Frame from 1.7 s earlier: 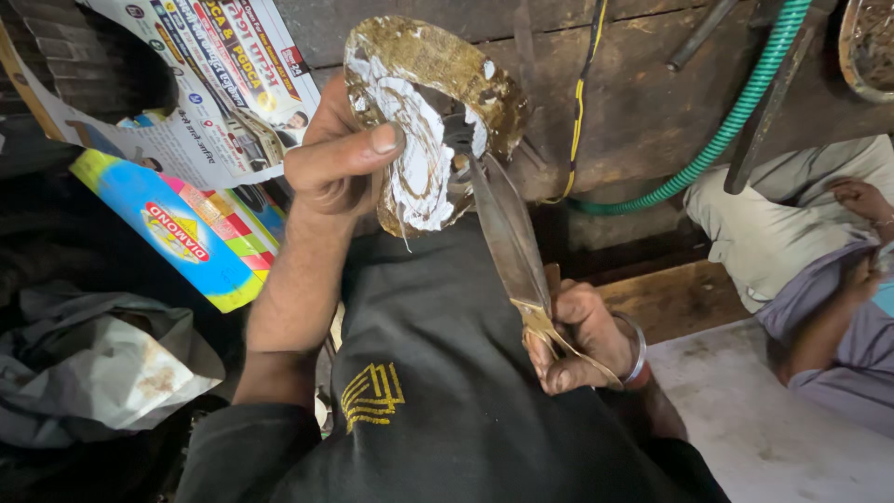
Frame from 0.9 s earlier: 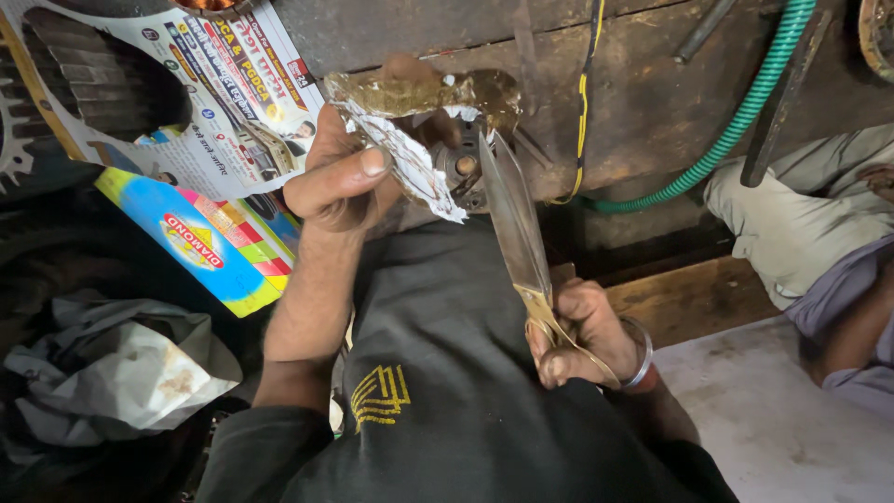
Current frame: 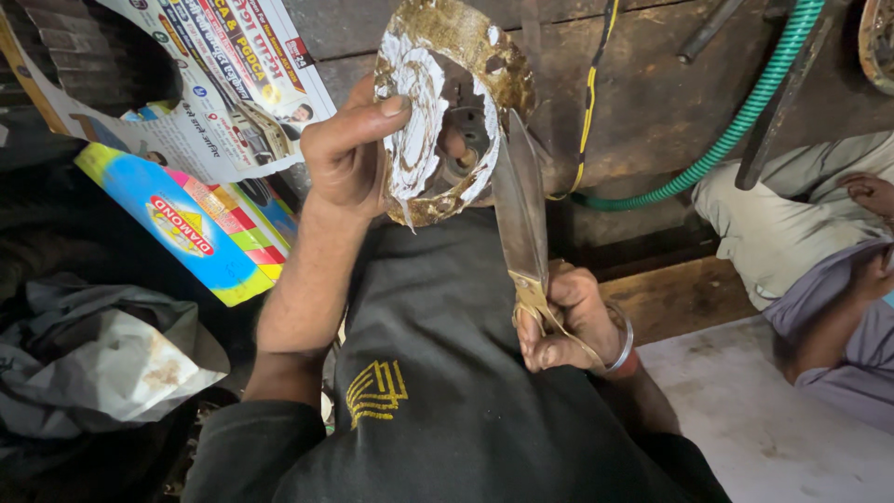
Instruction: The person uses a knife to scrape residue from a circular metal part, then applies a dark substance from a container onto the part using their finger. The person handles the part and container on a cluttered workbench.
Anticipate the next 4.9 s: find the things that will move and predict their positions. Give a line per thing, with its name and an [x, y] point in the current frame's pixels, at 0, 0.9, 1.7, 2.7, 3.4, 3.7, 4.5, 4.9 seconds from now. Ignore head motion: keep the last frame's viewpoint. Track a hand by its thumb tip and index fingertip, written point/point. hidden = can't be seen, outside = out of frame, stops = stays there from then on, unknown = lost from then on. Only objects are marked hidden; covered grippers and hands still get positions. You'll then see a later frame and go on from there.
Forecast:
brown ring-shaped gasket: [453, 109] [455, 115] [453, 117] [454, 118] [452, 117] [452, 120] [448, 123] [445, 125]
stained white paper disc: [415, 123] [419, 130] [422, 136] [423, 134] [426, 135] [427, 137] [435, 144] [431, 144]
left hand: [389, 107]/[444, 93] [394, 123]/[450, 95] [391, 127]/[451, 85] [389, 124]/[443, 81] [390, 124]/[446, 87] [391, 125]/[445, 89] [401, 131]/[449, 87] [400, 132]/[443, 83]
right hand: [544, 358]/[532, 335] [539, 368]/[532, 340] [541, 369]/[534, 338] [527, 359]/[521, 299] [530, 357]/[519, 307] [539, 357]/[521, 293] [537, 354]/[531, 317] [528, 348]/[519, 299]

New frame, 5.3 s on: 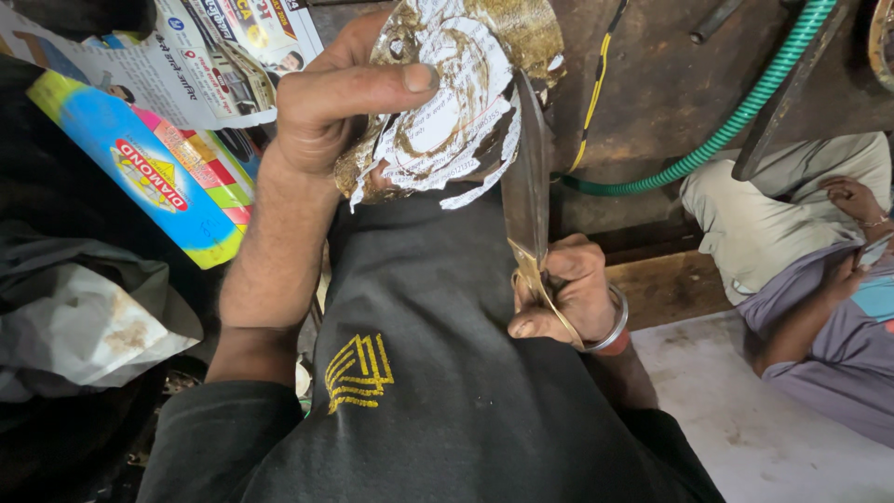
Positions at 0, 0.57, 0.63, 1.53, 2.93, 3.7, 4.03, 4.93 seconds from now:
brown ring-shaped gasket: [457, 81] [460, 84] [459, 84] [441, 76] [483, 115] [459, 41] [456, 25] [456, 32]
large brass-handled scissors: [528, 235] [532, 231] [532, 231] [592, 244] [694, 103] [574, 216] [544, 243] [538, 220]
stained white paper disc: [440, 103] [446, 114] [447, 114] [441, 137] [488, 137] [472, 56] [466, 40] [472, 65]
left hand: [411, 84]/[467, 30] [419, 91]/[472, 42] [418, 90]/[471, 42] [419, 112]/[429, 73] [460, 185]/[471, 70] [458, 70]/[441, 21] [445, 57]/[432, 5] [453, 77]/[446, 44]
right hand: [517, 335]/[517, 296] [517, 328]/[514, 278] [520, 328]/[514, 259] [591, 316]/[572, 278] [582, 159]/[601, 133] [553, 296]/[548, 288] [546, 327]/[542, 312] [528, 308]/[538, 253]

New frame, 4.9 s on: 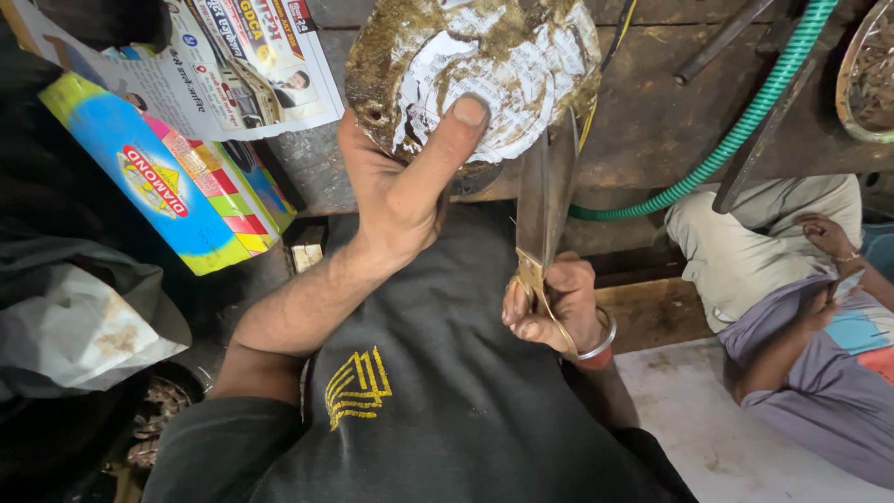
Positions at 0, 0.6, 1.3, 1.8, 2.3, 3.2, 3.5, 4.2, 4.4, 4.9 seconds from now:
brown ring-shaped gasket: [472, 70] [476, 74] [477, 79] [472, 77] [468, 77] [471, 87] [471, 92] [474, 103] stops
large brass-handled scissors: [535, 243] [532, 242] [533, 238] [533, 234] [534, 234] [542, 234] [541, 238] [548, 235] stops
stained white paper disc: [485, 101] [488, 108] [490, 112] [486, 107] [483, 110] [486, 122] [486, 128] [487, 140] [484, 142] [480, 150]
left hand: [467, 111]/[461, 80] [471, 121]/[469, 93] [474, 127]/[463, 94] [471, 120]/[449, 80] [468, 121]/[440, 69] [475, 124]/[444, 58] [473, 134]/[449, 63] [476, 143]/[451, 65] [473, 147]/[451, 65] [472, 154]/[448, 53]
right hand: [522, 327]/[534, 275] [514, 329]/[512, 302] [526, 333]/[513, 306] [515, 326]/[513, 288] [502, 311]/[517, 299] [517, 317]/[527, 300] [515, 316]/[539, 309] [529, 319]/[535, 300] [521, 315]/[543, 304] [526, 314]/[548, 304]

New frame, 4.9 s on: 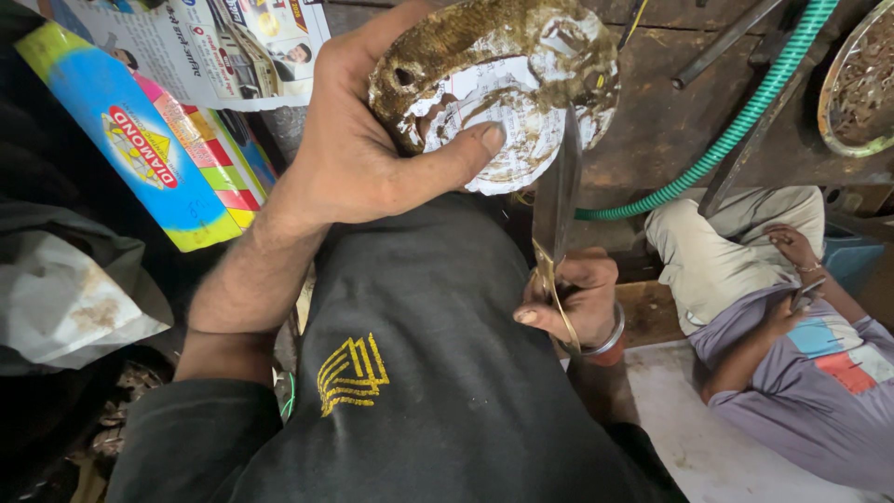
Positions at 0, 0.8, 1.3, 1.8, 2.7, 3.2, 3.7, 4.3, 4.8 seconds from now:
stained white paper disc: [499, 136] [500, 137] [505, 138] [508, 139] [505, 152] [506, 155] [494, 166] [492, 161] [491, 158]
left hand: [489, 139]/[477, 25] [490, 124]/[485, 48] [493, 128]/[481, 43] [502, 129]/[487, 36] [506, 140]/[503, 44] [513, 139]/[516, 59] [507, 93]/[505, 76] [497, 91]/[499, 52] [507, 91]/[501, 48]
right hand: [517, 311]/[539, 302] [507, 321]/[531, 306] [505, 320]/[527, 306] [505, 312]/[530, 302] [523, 304]/[548, 296] [537, 314]/[553, 300] [527, 311]/[552, 301] [532, 318]/[550, 308] [525, 318]/[547, 307]

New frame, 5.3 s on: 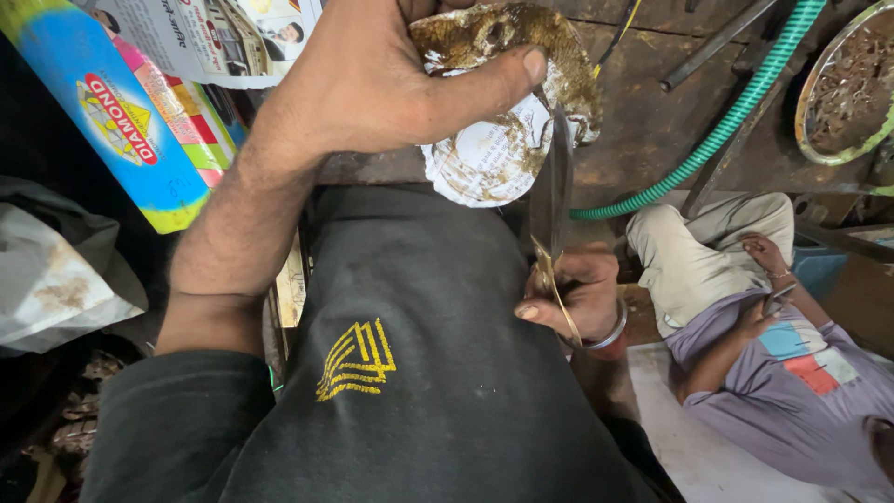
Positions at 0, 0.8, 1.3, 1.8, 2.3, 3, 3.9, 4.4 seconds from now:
brown ring-shaped gasket: [504, 77] [496, 76] [467, 23] [432, 50] [464, 95] [439, 72] [431, 76] [443, 83]
large brass-handled scissors: [549, 232] [541, 232] [611, 215] [602, 109] [584, 48] stops
stained white paper disc: [483, 154] hidden hidden [161, 256] stops
left hand: [515, 76]/[513, 26] [523, 78]/[513, 35] outside/[460, 14] [422, 35]/[440, 38] [416, 53]/[456, 72] [388, 79]/[405, 71] [466, 72]/[472, 80] [464, 77]/[482, 83]
right hand: [519, 310]/[539, 297] [514, 304]/[538, 295] [583, 273]/[582, 266] [578, 153]/[601, 145] [562, 62]/[523, 45] [509, 80]/[495, 92] [504, 90]/[504, 55] [503, 100]/[498, 78]

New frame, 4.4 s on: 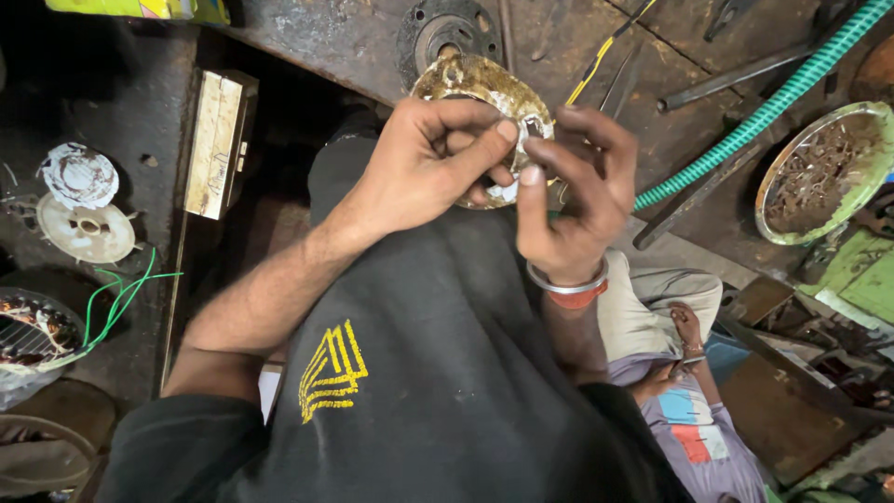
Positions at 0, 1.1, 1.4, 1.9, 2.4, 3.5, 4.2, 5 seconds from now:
brown ring-shaped gasket: [482, 126] [513, 115] [516, 116] [512, 136] [522, 147] [542, 138] [552, 128] [505, 74]
large brass-handled scissors: [612, 106] [582, 179] [573, 209] [579, 201] [594, 202] [607, 198] [617, 188] [688, 161]
left hand: [507, 135]/[520, 141] [529, 120]/[535, 128] [536, 132]/[542, 140] [529, 150]/[539, 156] [480, 109]/[530, 151] [471, 60]/[553, 136] [480, 27]/[558, 122] [563, 127]/[605, 114]
right hand: [534, 170]/[539, 149] [537, 208]/[549, 227] [550, 230]/[591, 243] [556, 226]/[603, 243] [574, 227]/[621, 242] [589, 228]/[630, 251] [593, 218]/[635, 237] [559, 184]/[582, 161]

